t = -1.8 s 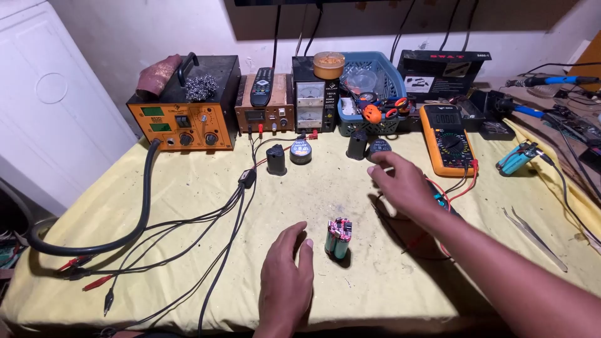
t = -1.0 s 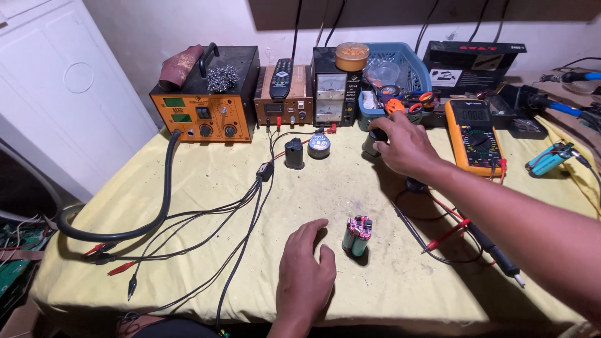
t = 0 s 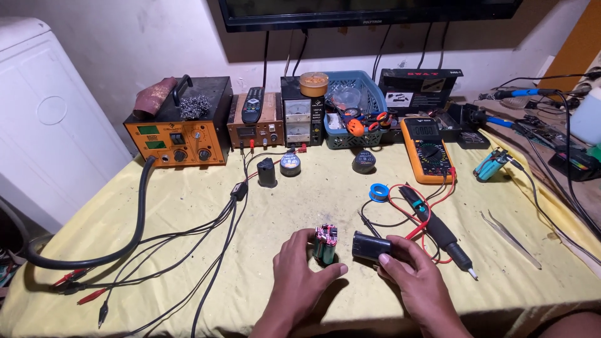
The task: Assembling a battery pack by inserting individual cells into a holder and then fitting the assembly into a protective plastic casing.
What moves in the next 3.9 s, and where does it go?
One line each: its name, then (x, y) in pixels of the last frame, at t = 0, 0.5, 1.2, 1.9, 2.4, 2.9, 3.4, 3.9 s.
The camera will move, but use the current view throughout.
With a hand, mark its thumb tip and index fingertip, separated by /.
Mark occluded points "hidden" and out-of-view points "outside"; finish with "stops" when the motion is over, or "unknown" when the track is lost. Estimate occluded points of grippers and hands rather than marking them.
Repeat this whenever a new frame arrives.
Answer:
teal three-cell battery pack: (326, 244) (318, 236) (321, 253) stops
black plastic battery casing: (371, 248) (370, 251) (364, 237) (357, 242) (357, 241) (356, 244) stops
left hand: (344, 266)/(321, 237) (317, 234)/(315, 219) (316, 244)/(320, 244) (317, 246)/(320, 246) stops
right hand: (382, 257)/(385, 240) (383, 259)/(383, 243) (389, 232)/(375, 225) (380, 237)/(367, 231) (380, 238)/(368, 228) (377, 241)/(369, 228) (377, 243)/(369, 228) (375, 246)/(369, 228)

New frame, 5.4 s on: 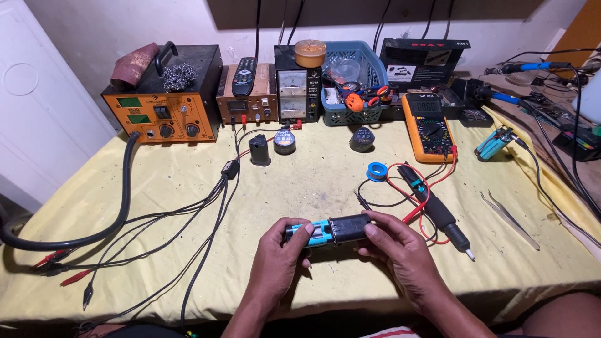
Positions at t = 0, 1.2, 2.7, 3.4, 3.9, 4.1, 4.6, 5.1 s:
right hand: (368, 228)/(363, 213) (365, 228)/(361, 226) (370, 225)/(358, 216) (371, 224)/(358, 220) (369, 226)/(357, 219) (368, 226)/(358, 220) (365, 229)/(359, 223) (365, 231)/(356, 219)

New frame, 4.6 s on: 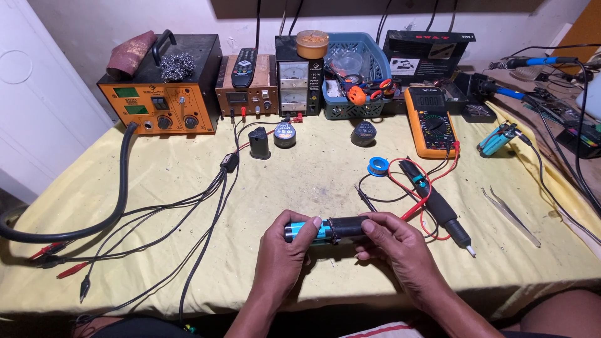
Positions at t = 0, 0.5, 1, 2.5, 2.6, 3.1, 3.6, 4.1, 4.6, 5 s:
teal three-cell battery pack: (309, 231) (310, 232) (319, 220) (355, 204) (356, 203) (366, 195) (367, 213) (364, 213) (365, 227) (376, 240)
black plastic battery casing: (348, 229) (349, 229) (360, 223) (376, 228) (376, 229) (379, 234) (370, 239) (352, 231) (335, 224) (335, 228)
left hand: (320, 218)/(314, 231) (321, 222)/(316, 232) (329, 215)/(319, 207) (349, 177)/(349, 205) (346, 176)/(346, 206) (358, 211)/(363, 198) (390, 231)/(379, 207) (337, 233)/(344, 193) (349, 243)/(342, 200) (336, 244)/(335, 217)
right hand: (366, 224)/(360, 218) (365, 226)/(356, 214) (375, 214)/(355, 214) (385, 207)/(370, 228) (386, 207)/(371, 228) (390, 208)/(366, 215) (385, 207)/(382, 227) (348, 227)/(353, 198) (356, 238)/(362, 221) (372, 253)/(369, 229)

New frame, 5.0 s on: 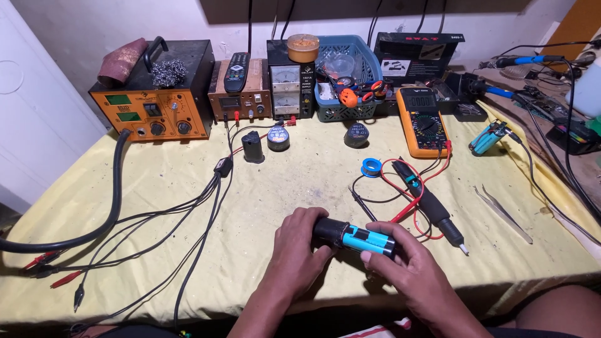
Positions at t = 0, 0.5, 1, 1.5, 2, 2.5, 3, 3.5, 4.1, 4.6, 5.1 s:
teal three-cell battery pack: (369, 242) (371, 244) (369, 243) (368, 243) (365, 241) (353, 234) (355, 234) (356, 235) (355, 235) (360, 235) (348, 235)
black plastic battery casing: (329, 231) (330, 238) (330, 238) (330, 239) (327, 237) (312, 227) (316, 230) (320, 229) (320, 229) (319, 231) (318, 206)
left hand: (330, 247)/(329, 220) (349, 260)/(336, 227) (350, 258)/(336, 228) (350, 259)/(337, 228) (348, 254)/(332, 227) (318, 204)/(312, 224) (316, 204)/(310, 234) (317, 205)/(311, 234) (315, 204)/(313, 232) (322, 206)/(314, 226) (316, 203)/(311, 185)
right hand: (365, 255)/(362, 231) (361, 248)/(357, 234) (359, 248)/(354, 233) (357, 247)/(353, 232) (355, 242)/(351, 231) (340, 246)/(340, 224) (343, 240)/(347, 227) (345, 239)/(349, 228) (343, 240)/(348, 228) (345, 246)/(352, 222) (332, 251)/(333, 227)

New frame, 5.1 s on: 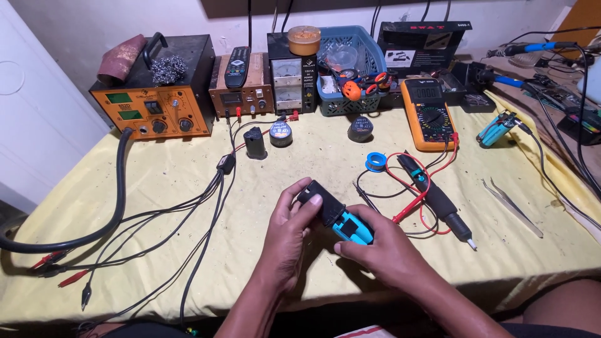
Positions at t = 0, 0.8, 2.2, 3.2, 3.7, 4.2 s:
teal three-cell battery pack: (352, 230) (334, 230) (332, 229) (344, 224) stops
black plastic battery casing: (321, 202) (300, 201) (305, 205) (293, 201) (293, 201) (295, 196)
left hand: (319, 198)/(313, 180) (287, 187)/(303, 195) (290, 182)/(293, 192) (327, 203)/(300, 190) (322, 203)/(300, 189) (324, 208)/(303, 182)
right hand: (336, 246)/(336, 223) (378, 166)/(329, 180) (316, 226)/(327, 242) (328, 231)/(335, 209) (331, 231)/(335, 203) (335, 235)/(335, 205)

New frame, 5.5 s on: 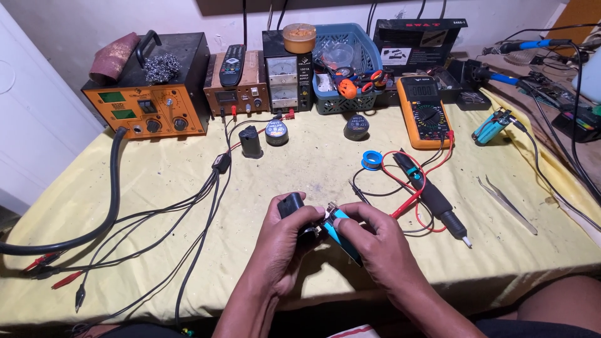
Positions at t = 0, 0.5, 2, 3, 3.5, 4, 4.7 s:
black plastic battery casing: (292, 207) (301, 204) (289, 220) (300, 216) (305, 214) (296, 210) (298, 207)
left hand: (323, 208)/(305, 196) (330, 214)/(311, 200) (318, 229)/(300, 203) (324, 218)/(310, 205) (328, 218)/(313, 201) (318, 214)/(308, 197) (323, 206)/(313, 198)
right hand: (339, 220)/(329, 222) (351, 217)/(332, 218) (334, 242)/(330, 224) (337, 227)/(335, 216) (340, 226)/(335, 218) (343, 231)/(336, 220) (346, 229)/(337, 222)

